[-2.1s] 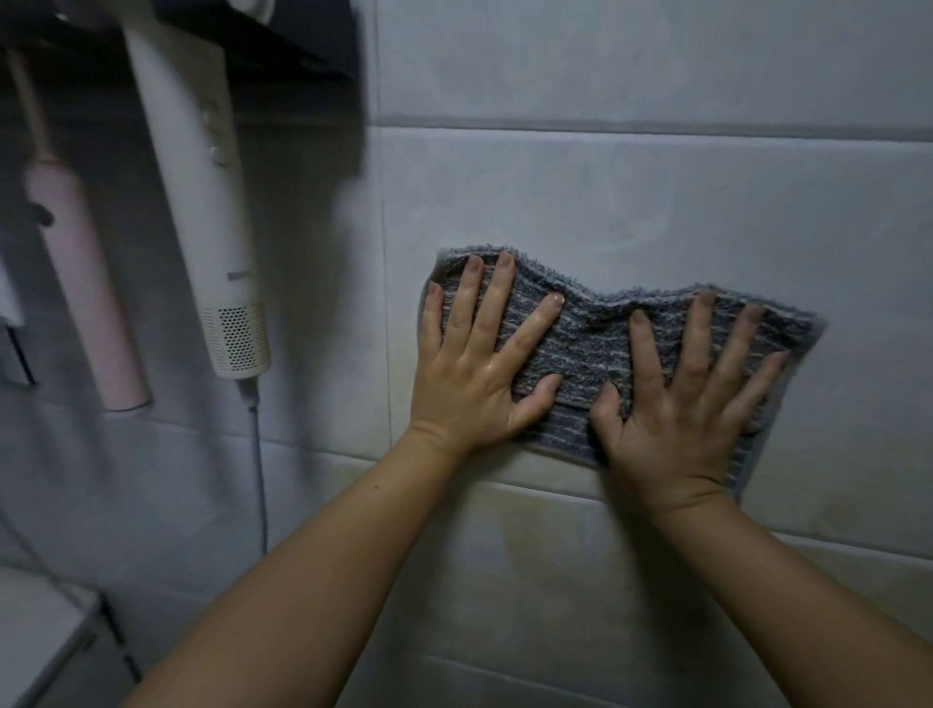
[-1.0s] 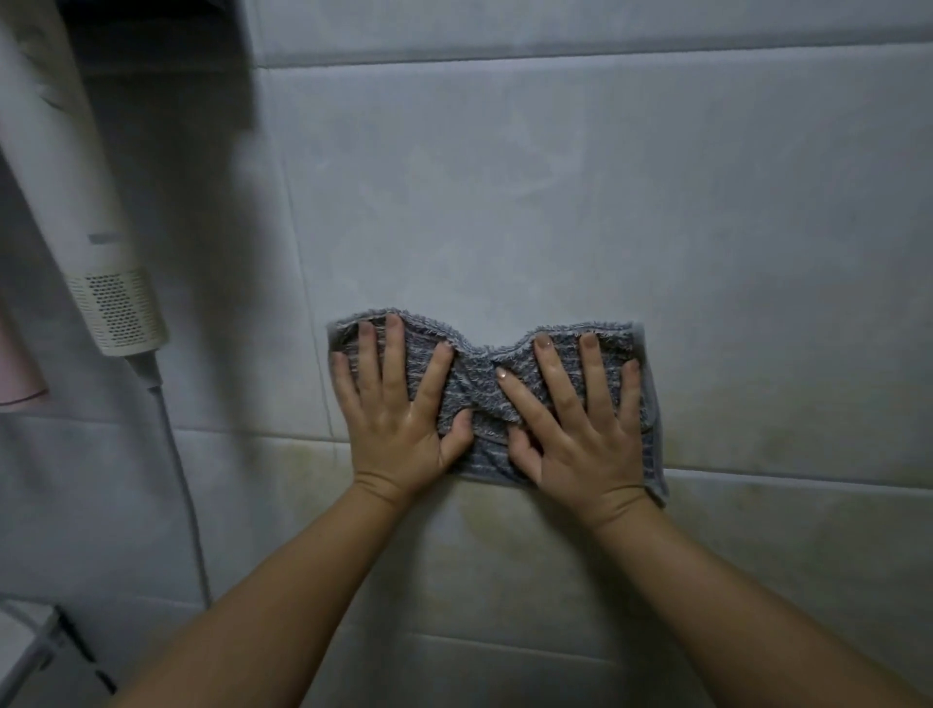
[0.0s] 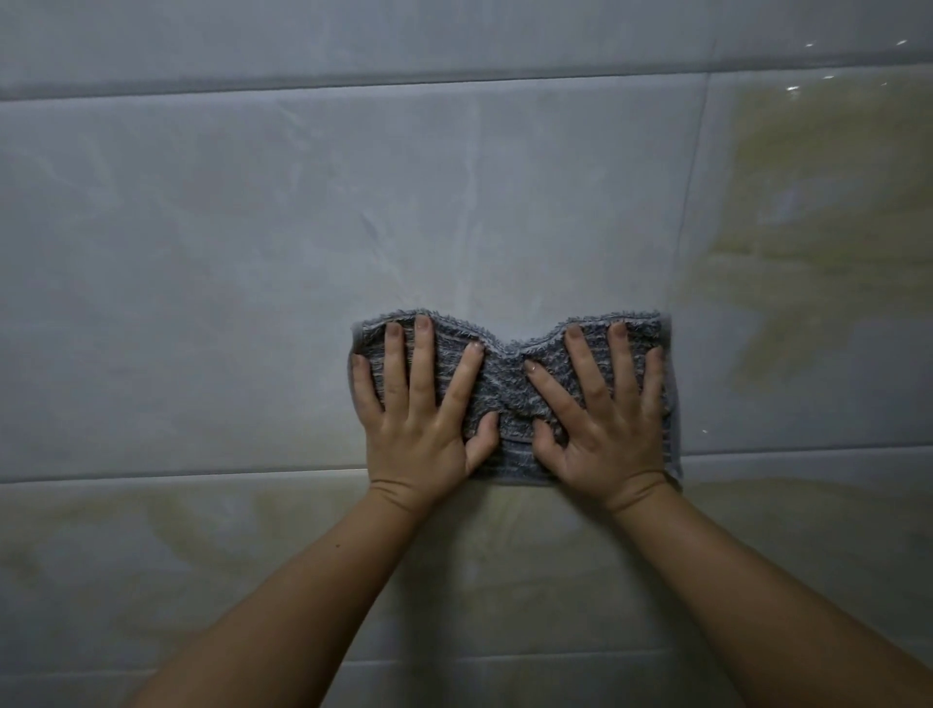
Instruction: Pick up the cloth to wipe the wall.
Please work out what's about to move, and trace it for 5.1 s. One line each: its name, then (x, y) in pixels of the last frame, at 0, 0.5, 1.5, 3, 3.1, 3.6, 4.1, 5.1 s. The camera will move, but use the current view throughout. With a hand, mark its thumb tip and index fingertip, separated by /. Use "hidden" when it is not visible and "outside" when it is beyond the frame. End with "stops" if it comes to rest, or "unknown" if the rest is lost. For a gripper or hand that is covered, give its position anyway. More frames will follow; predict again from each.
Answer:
gray striped cloth: (512, 399) (661, 294) (833, 149) outside outside outside outside (750, 358)
left hand: (492, 397)/(473, 331) (637, 281)/(616, 205) (801, 154)/(814, 53) outside outside outside outside (720, 358)/(724, 292)
right hand: (541, 405)/(536, 350) (675, 303)/(675, 237) (837, 176)/(872, 76) outside outside outside outside (748, 365)/(770, 300)

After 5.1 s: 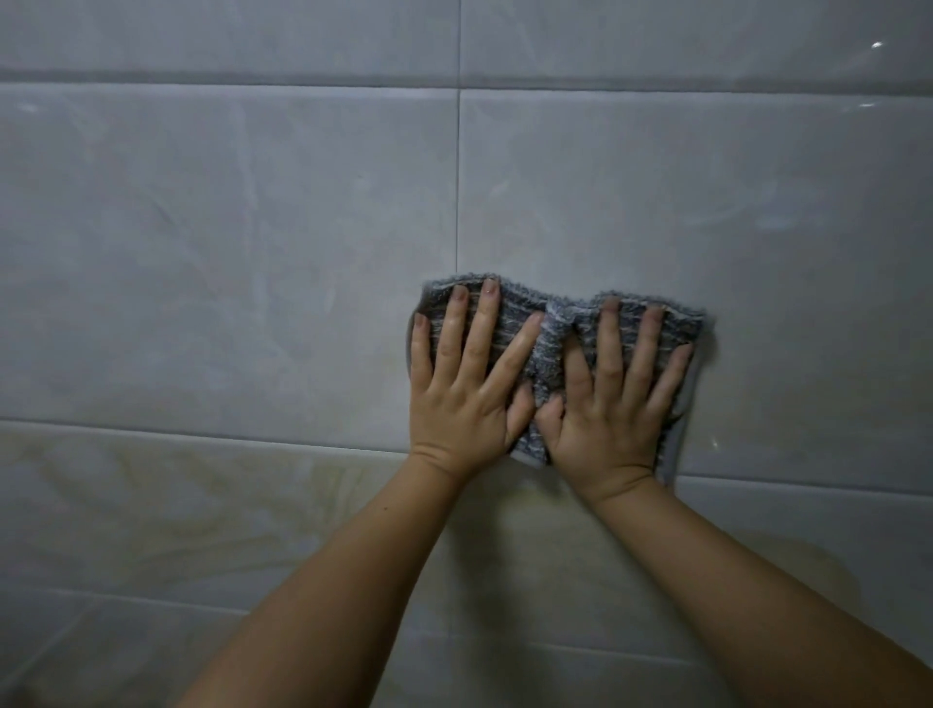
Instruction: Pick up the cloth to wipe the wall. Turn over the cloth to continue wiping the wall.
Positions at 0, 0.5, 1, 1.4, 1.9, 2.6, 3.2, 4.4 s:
gray striped cloth: (551, 372) (504, 403) (642, 412) (827, 417) outside outside outside (749, 656)
left hand: (527, 369)/(528, 304) (492, 399)/(488, 340) (625, 410)/(626, 349) (801, 416)/(818, 351) outside outside (930, 468)/outside (753, 559)/(769, 553)
right hand: (555, 379)/(572, 317) (528, 407)/(524, 365) (661, 415)/(659, 376) (835, 423)/(842, 377) outside outside outside (772, 559)/(781, 591)

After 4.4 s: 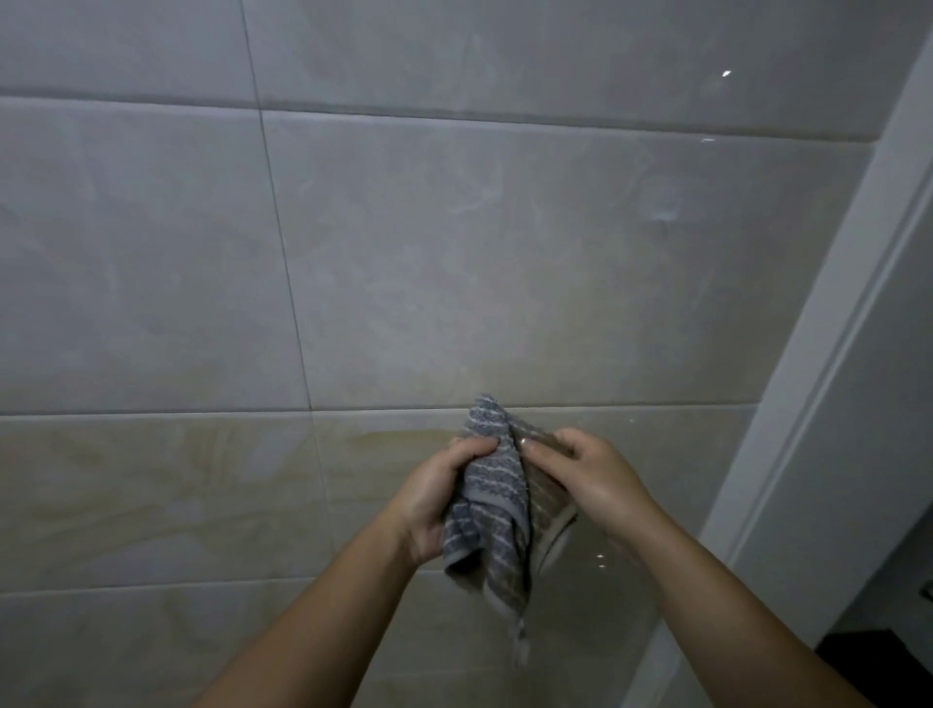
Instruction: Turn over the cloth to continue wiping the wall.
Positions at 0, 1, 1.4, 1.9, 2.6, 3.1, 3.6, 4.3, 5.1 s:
gray striped cloth: (503, 511) (496, 458) (478, 436) (491, 412) (479, 404) (440, 480) (377, 443) (490, 460) (590, 463)
left hand: (503, 445)/(524, 445) (440, 442)/(431, 434) (362, 371)/(396, 360) (404, 373)/(408, 357) (467, 405)/(451, 360) (429, 491)/(419, 450) (363, 453)/(347, 405) (485, 474)/(478, 431) (594, 473)/(598, 431)
right hand: (519, 445)/(530, 468) (536, 365)/(542, 366) (553, 389)/(573, 396) (564, 360)/(570, 361) (503, 403)/(509, 368) (451, 484)/(459, 449) (387, 453)/(391, 407) (506, 470)/(518, 432) (607, 462)/(627, 424)

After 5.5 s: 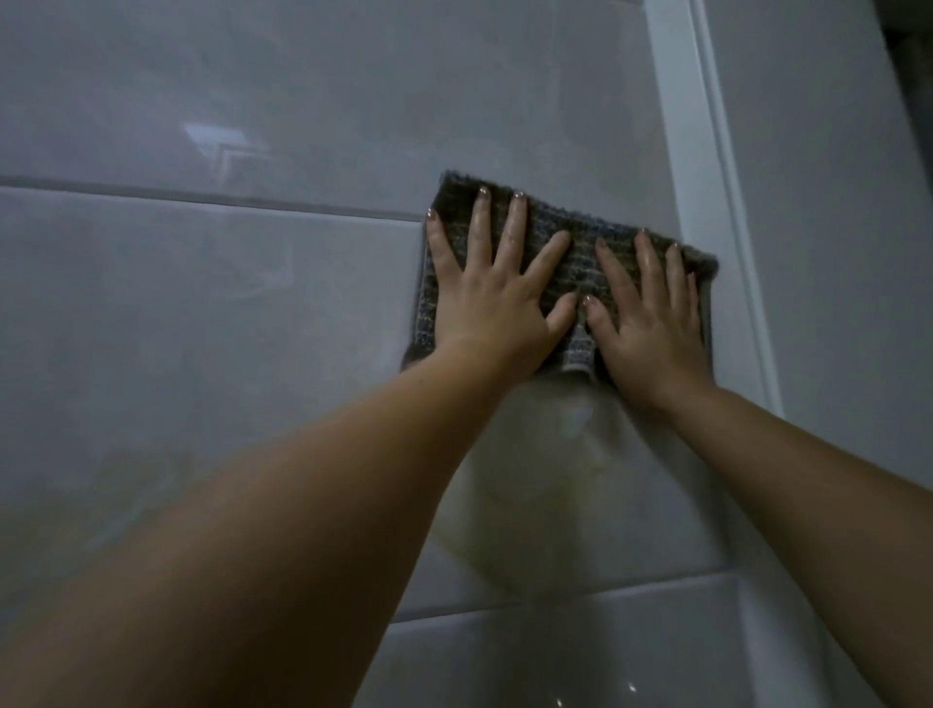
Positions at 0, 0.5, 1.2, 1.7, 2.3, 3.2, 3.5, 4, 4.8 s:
gray striped cloth: (571, 289) (428, 374) (74, 453) (140, 566) (470, 528) (563, 448) (526, 508) (290, 520) outside
left hand: (578, 294)/(562, 225) (410, 380)/(402, 297) (34, 463)/(28, 364) (126, 564)/(103, 463) (464, 538)/(447, 449) (544, 464)/(527, 388) (508, 524)/(500, 443) (245, 529)/(236, 437) outside
right hand: (591, 306)/(602, 250) (450, 393)/(468, 321) (108, 463)/(130, 371) (187, 572)/(180, 480) (503, 534)/(503, 459) (580, 463)/(585, 394) (549, 516)/(554, 444) (308, 531)/(321, 443) outside

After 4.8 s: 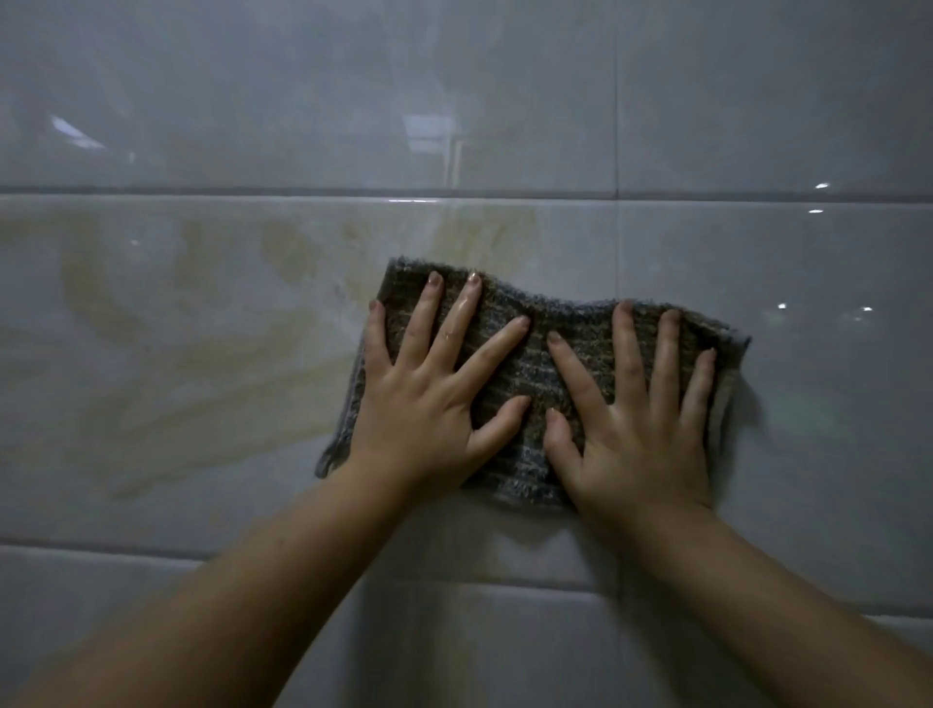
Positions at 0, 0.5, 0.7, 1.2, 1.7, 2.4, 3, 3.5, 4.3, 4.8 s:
gray striped cloth: (536, 394) (389, 299) (408, 327) (283, 246) (282, 268) (313, 452) (359, 506) (452, 397) (189, 273) (93, 343)
left hand: (509, 384)/(506, 309) (374, 287)/(370, 218) (388, 326)/(390, 255) (261, 261)/(258, 193) (251, 273)/(256, 208) (295, 443)/(282, 369) (354, 504)/(344, 426) (424, 398)/(419, 322) (151, 264)/(156, 197) (64, 331)/(57, 258)
right hand: (552, 394)/(557, 320) (408, 314)/(413, 246) (430, 344)/(439, 274) (292, 271)/(306, 204) (295, 279)/(313, 216) (342, 448)/(332, 376) (394, 518)/(399, 443) (472, 410)/(485, 337) (181, 289)/(218, 224) (84, 347)/(122, 278)

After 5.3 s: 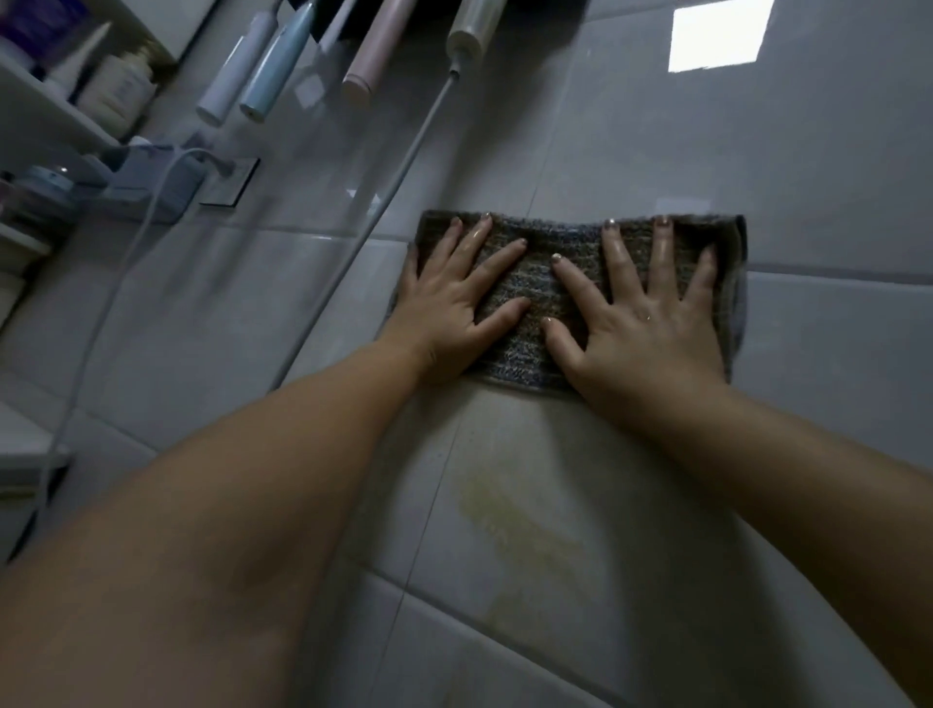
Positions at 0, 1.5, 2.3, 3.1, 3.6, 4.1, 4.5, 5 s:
gray striped cloth: (547, 304) (651, 630) (662, 657) outside outside outside outside outside
left hand: (516, 302)/(516, 237) (629, 621)/(623, 511) (635, 642)/(623, 529) outside outside outside outside outside/(544, 686)
right hand: (545, 312)/(562, 239) (697, 674)/(717, 565) outside/(719, 599) outside unknown

